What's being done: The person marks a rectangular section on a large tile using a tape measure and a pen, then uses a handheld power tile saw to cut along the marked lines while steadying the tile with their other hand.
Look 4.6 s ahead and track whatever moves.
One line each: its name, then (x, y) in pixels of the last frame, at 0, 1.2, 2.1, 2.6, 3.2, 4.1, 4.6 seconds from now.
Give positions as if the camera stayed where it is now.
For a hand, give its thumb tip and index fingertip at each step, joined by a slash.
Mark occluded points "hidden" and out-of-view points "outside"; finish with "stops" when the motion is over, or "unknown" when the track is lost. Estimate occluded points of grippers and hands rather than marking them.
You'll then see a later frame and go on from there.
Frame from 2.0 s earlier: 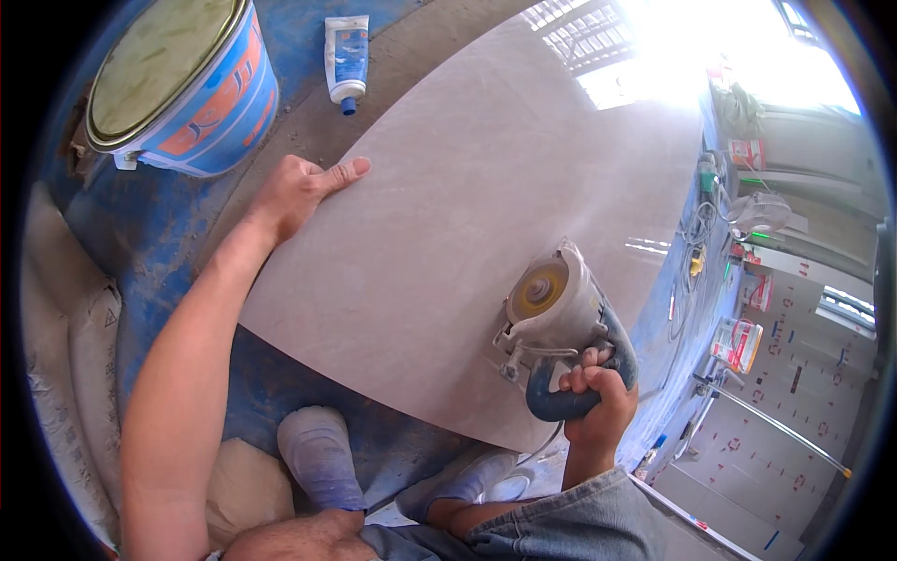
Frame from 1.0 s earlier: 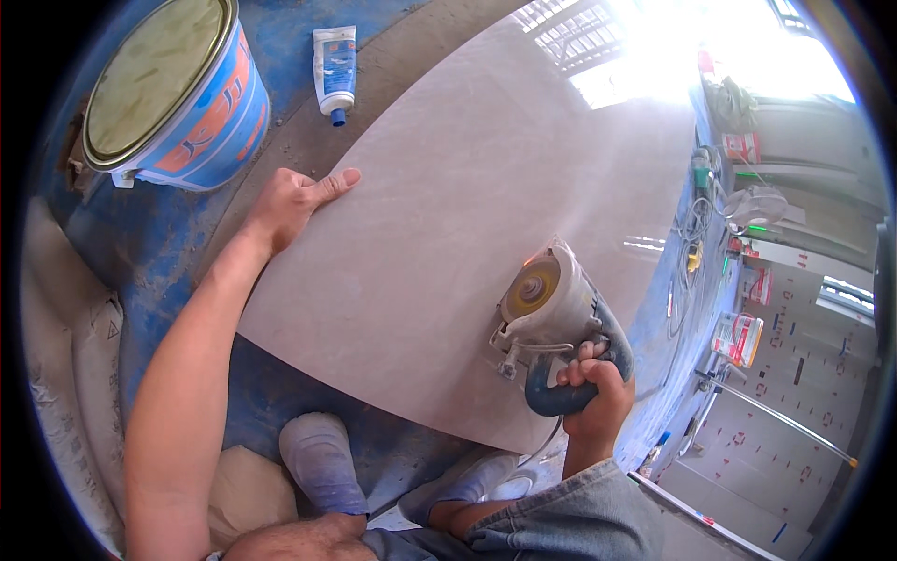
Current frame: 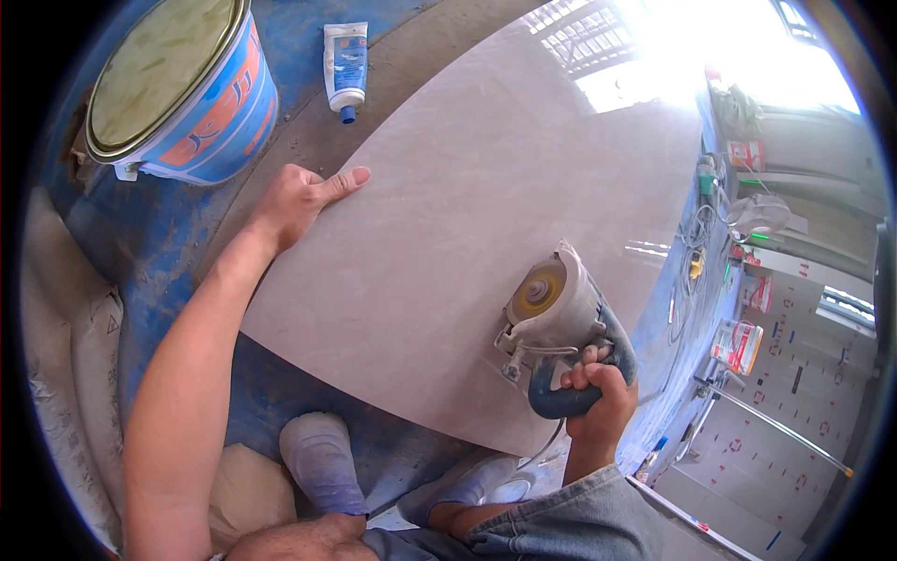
left hand: (364, 171)/(335, 219) (347, 188)/(309, 230) (356, 258)/(290, 218) (352, 249)/(295, 214) (388, 383)/(387, 391) (396, 382)/(406, 392) (397, 383)/(405, 383)
right hand: (596, 368)/(599, 354) (746, 361)/(738, 337) (753, 344)/(740, 325) (724, 295)/(707, 300) (656, 268)/(645, 272) (647, 267)/(633, 261) (647, 267)/(635, 260)

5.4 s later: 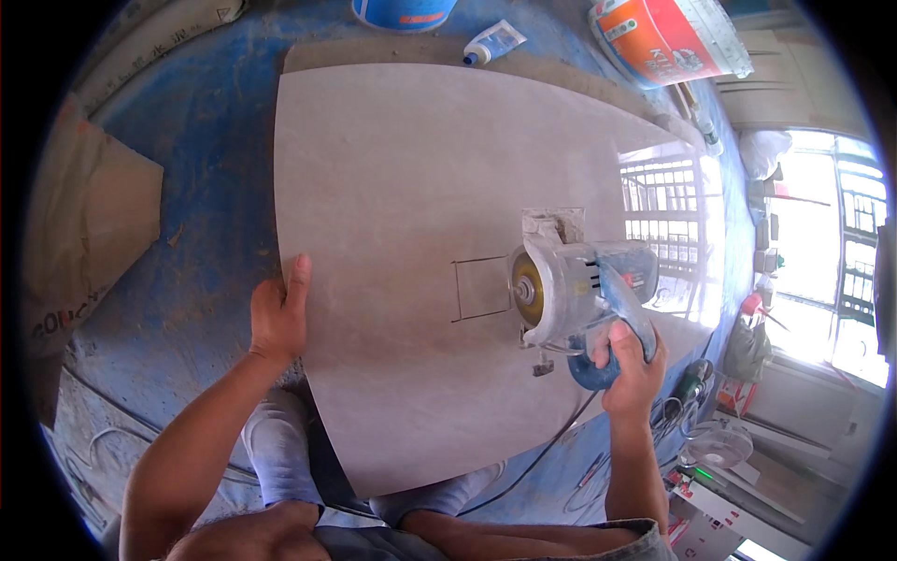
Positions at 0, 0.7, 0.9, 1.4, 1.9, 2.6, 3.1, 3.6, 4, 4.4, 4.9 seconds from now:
right hand: (618, 325)/(608, 317) (616, 324)/(607, 320) (618, 320)/(608, 321) (618, 316)/(607, 316) (620, 312)/(608, 313) (616, 314)/(606, 314) (618, 314)/(606, 317) (620, 306)/(606, 316) stops

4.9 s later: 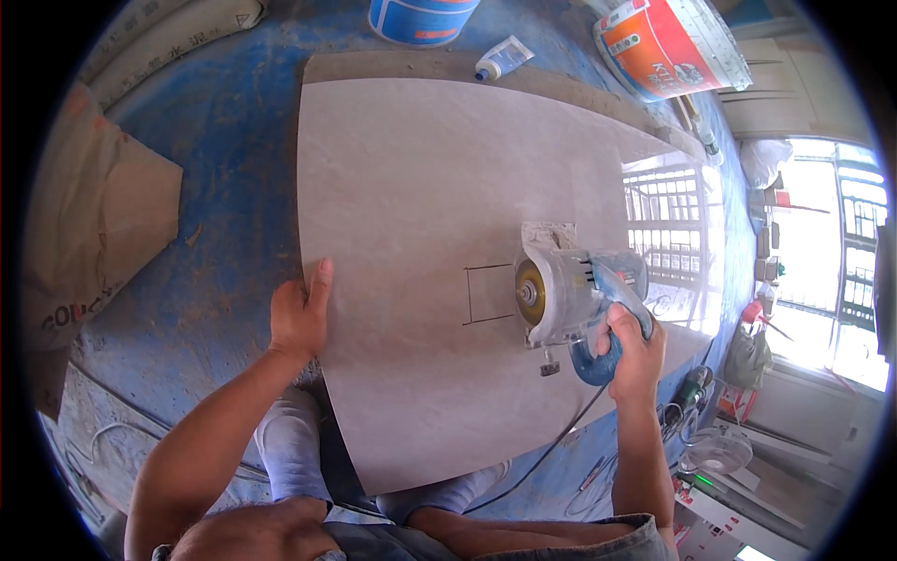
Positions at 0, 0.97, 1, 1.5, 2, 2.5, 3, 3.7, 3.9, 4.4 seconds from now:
right hand: (619, 305)/(606, 312) (620, 309)/(608, 311) (621, 310)/(608, 311) (623, 321)/(609, 323) (593, 318)/(580, 318) (591, 317)/(580, 319) unknown

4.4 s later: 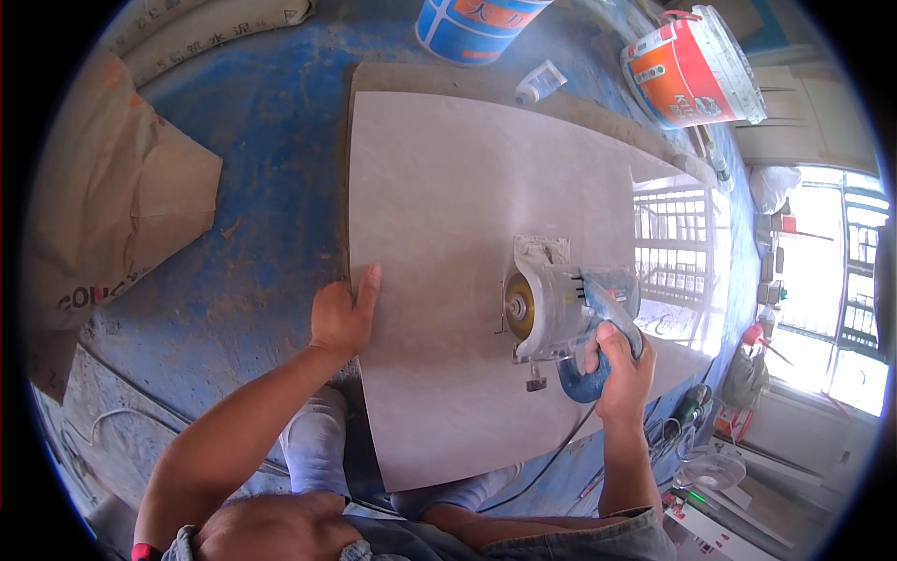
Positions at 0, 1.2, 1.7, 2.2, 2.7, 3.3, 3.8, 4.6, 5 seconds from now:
left hand: (377, 269)/(362, 305) (379, 268)/(362, 306) (384, 266)/(360, 307) (385, 265)/(367, 303) (386, 265)/(366, 305) (389, 268)/(364, 310) (380, 268)/(356, 307) (287, 378)/(262, 380) (190, 423)/(197, 404)

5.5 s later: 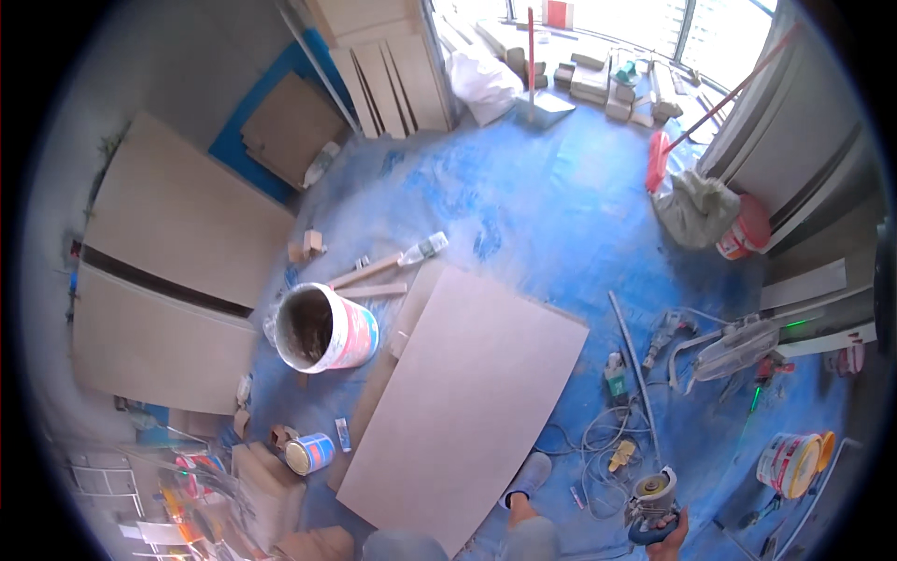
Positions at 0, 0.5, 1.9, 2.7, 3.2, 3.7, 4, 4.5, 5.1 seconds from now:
left hand: (353, 546)/(357, 548) (334, 485)/(341, 496) (441, 107)/(439, 111) (466, 79)/(465, 84) (463, 89)/(477, 100) (451, 91)/(462, 97) (430, 76)/(436, 82) (394, 99)/(398, 105) (323, 147)/(316, 152)
right hand: (685, 506)/(674, 514) (688, 521)/(676, 517) (538, 271)/(533, 280) (508, 189)/(494, 226) (430, 195)/(410, 206) (374, 247)/(379, 273) (383, 260)/(375, 261) (405, 292)/(401, 294) (437, 306)/(429, 320)

